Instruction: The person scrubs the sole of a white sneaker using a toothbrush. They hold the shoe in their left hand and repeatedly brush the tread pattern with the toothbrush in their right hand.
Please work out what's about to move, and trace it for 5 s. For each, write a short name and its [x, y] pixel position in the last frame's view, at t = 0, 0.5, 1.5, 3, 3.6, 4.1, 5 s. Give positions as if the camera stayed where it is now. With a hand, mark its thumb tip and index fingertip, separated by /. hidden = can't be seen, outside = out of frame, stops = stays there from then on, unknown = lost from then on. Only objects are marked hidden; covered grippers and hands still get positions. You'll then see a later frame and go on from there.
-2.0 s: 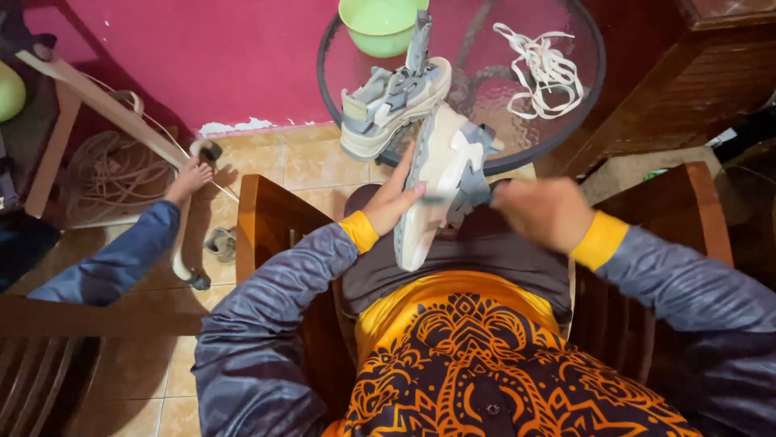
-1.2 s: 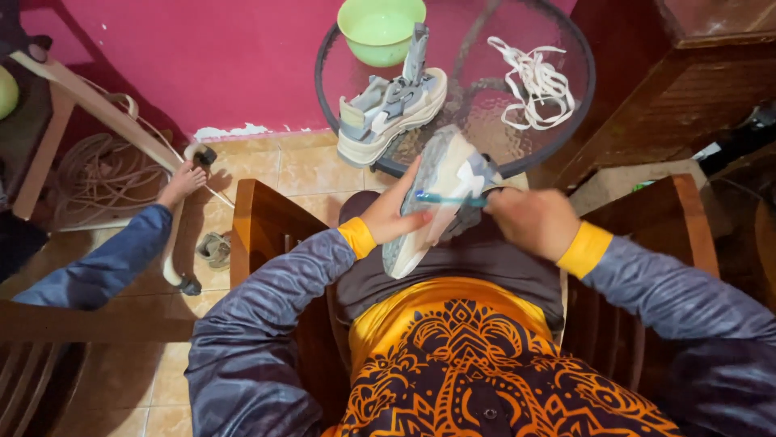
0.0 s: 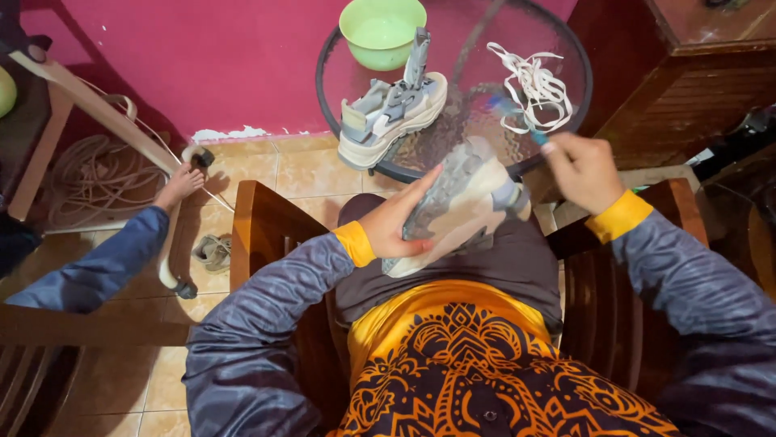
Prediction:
white and grey sneaker: [458, 206] [438, 186] [457, 190] [362, 133] [346, 117] [339, 105] [333, 84]
blue toothbrush: [524, 123] [520, 121] hidden outside outside outside outside
left hand: [433, 248]/[441, 167] [427, 206]/[413, 141] [453, 216]/[425, 154] [362, 161]/[342, 109] [349, 147]/[321, 101] [344, 130]/[316, 89] [336, 101]/[315, 72]
right hand: [549, 147]/[543, 150] [530, 159]/[526, 157] [494, 231]/[473, 165] [499, 2]/[496, 2] outside outside outside

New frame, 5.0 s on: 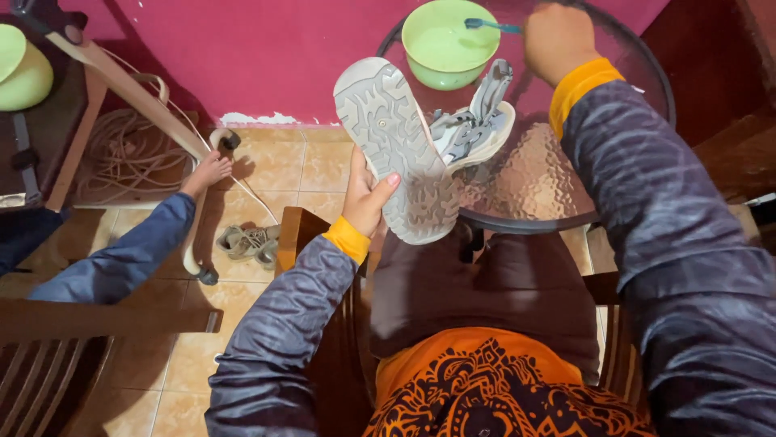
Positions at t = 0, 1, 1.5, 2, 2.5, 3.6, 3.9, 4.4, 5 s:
white and grey sneaker: [395, 151] [403, 175] [401, 172] [407, 172] [401, 172] stops
blue toothbrush: [497, 27] [446, 254] [457, 232] [438, 242] [455, 221] [413, 274] [434, 270] [445, 248] [430, 264]
left hand: [398, 174]/[375, 131] [400, 192]/[363, 151] [403, 192]/[361, 153] [408, 193]/[364, 152] [407, 195]/[367, 156] [402, 183]/[372, 161] stops
right hand: [537, 40]/[537, 37] [481, 276]/[473, 261] [488, 261]/[481, 243] [470, 267]/[463, 253] [486, 250]/[476, 233] [437, 292]/[435, 280] [457, 287]/[455, 277] [466, 271]/[466, 260] [450, 285]/[447, 274]

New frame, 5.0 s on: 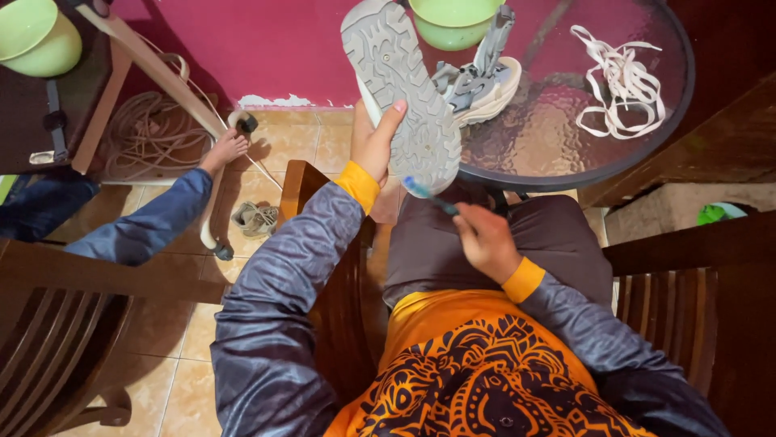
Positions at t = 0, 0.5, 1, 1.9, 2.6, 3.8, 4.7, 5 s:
white and grey sneaker: [403, 97] [403, 96] [408, 108] [441, 176] [451, 213] [443, 229] [465, 233] [451, 227]
blue toothbrush: [435, 199] [441, 201] [441, 109] [480, 153] [505, 186] [530, 202] [556, 222] [563, 211]
left hand: [403, 99]/[381, 87] [407, 100]/[380, 85] [413, 120]/[371, 76] [450, 179]/[440, 100] [469, 211]/[484, 142] [465, 215]/[487, 154] [474, 241]/[506, 177] [463, 219]/[490, 152]
right hand: [455, 220]/[452, 209] [462, 221]/[459, 209] [469, 133]/[461, 121] [516, 185]/[508, 164] [551, 209]/[536, 192] [587, 220]/[563, 197] [607, 234]/[590, 216] [608, 230]/[594, 212]

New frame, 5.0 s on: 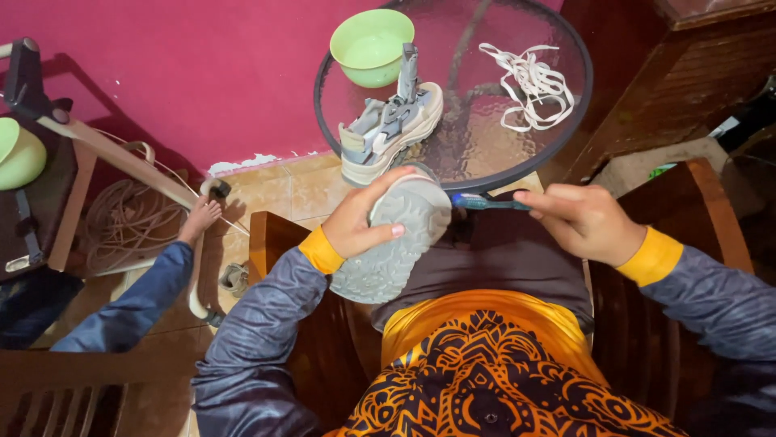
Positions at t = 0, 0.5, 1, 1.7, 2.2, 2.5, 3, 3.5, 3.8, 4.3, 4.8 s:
white and grey sneaker: [395, 239] [407, 238] [407, 245] [410, 256] [409, 245] [412, 243] [408, 249] [399, 239] [399, 237] stops
blue toothbrush: [492, 203] [468, 204] [467, 201] [457, 209] [466, 196] [464, 201] [471, 208] [474, 208] [466, 211] [473, 199] [478, 198]
left hand: [403, 230]/[412, 167] [418, 220]/[411, 157] [427, 230]/[421, 166] [440, 241]/[440, 182] [427, 222]/[424, 164] [427, 226]/[423, 166] [425, 232]/[431, 175] [411, 215]/[412, 160] [412, 212]/[411, 156] [408, 210]/[407, 156] [406, 214]/[406, 156]
right hand: [535, 210]/[517, 198] [518, 222]/[498, 203] [512, 217]/[493, 199] [505, 221]/[484, 206] [510, 213]/[493, 196] [508, 214]/[487, 196] [516, 212]/[495, 199] [522, 211]/[499, 197] [514, 214]/[486, 201] [522, 207]/[498, 192] [520, 207]/[500, 191]

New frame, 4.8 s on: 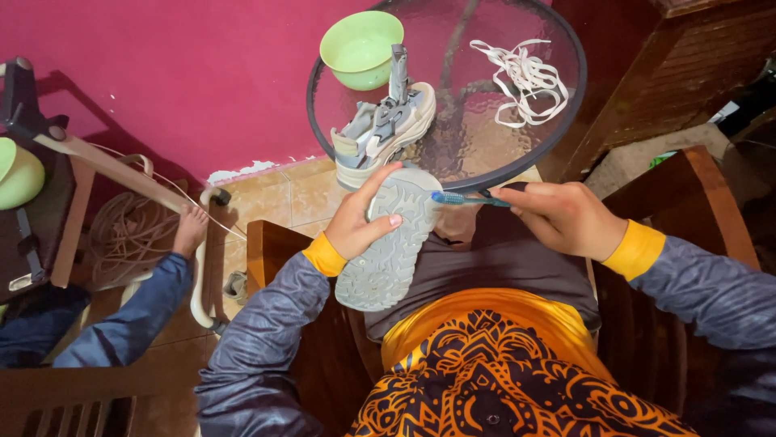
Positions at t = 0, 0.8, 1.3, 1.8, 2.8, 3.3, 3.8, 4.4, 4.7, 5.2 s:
white and grey sneaker: [392, 238] [392, 245] [394, 246] [418, 244] [418, 240] [418, 245] [418, 247] [418, 249] stops
blue toothbrush: [473, 199] [480, 205] [470, 200] [460, 204] [451, 216] [462, 191] [454, 200] [455, 209] [446, 226] [453, 208]
left hand: [401, 218]/[399, 160] [404, 228]/[409, 169] [407, 228]/[410, 170] [425, 225]/[415, 164] [428, 231]/[409, 158] [430, 233]/[416, 161] [430, 237]/[422, 166] [432, 235]/[424, 165] [427, 237]/[424, 166] [425, 241]/[427, 172]
right hand: [516, 206]/[495, 191] [529, 198]/[507, 192] [516, 202]/[494, 191] [507, 219]/[478, 202] [503, 218]/[472, 207] [516, 203]/[488, 186] [509, 209]/[478, 196] [505, 222]/[474, 207] [501, 230]/[468, 218] [514, 215]/[479, 199]

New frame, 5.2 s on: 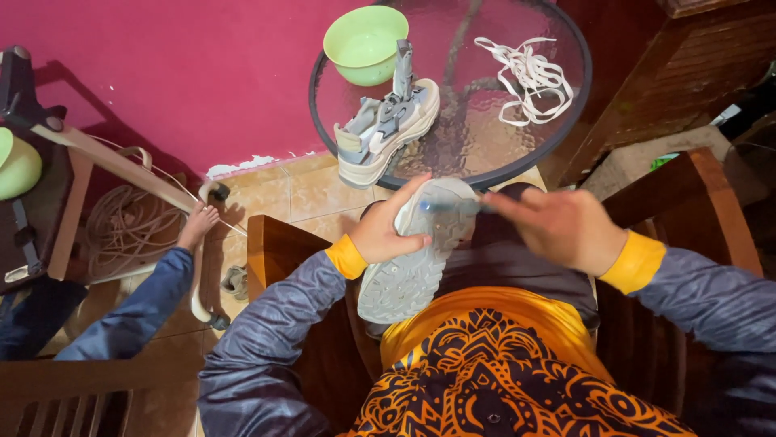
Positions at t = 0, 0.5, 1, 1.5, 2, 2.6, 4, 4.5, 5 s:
white and grey sneaker: [416, 249] [417, 250] [411, 255] [416, 241] [418, 237] [422, 231] [416, 224] [410, 226] [410, 229]
blue toothbrush: [458, 206] [462, 201] [465, 204] [468, 195] [460, 202] [456, 211] [465, 205] [469, 199] [474, 188]
left hand: [429, 239]/[432, 170] [431, 241]/[435, 174] [428, 242]/[438, 180] [421, 226]/[417, 161] [420, 225]/[410, 158] [422, 226]/[410, 156] [412, 215]/[398, 150] [407, 211]/[397, 148] [410, 217]/[403, 154]
right hand: [519, 215]/[484, 198] [515, 213]/[486, 199] [521, 209]/[492, 194] [527, 205]/[495, 189] [520, 214]/[486, 195] [518, 219]/[484, 202] [517, 216]/[491, 202] [525, 210]/[496, 190] [530, 203]/[502, 182]

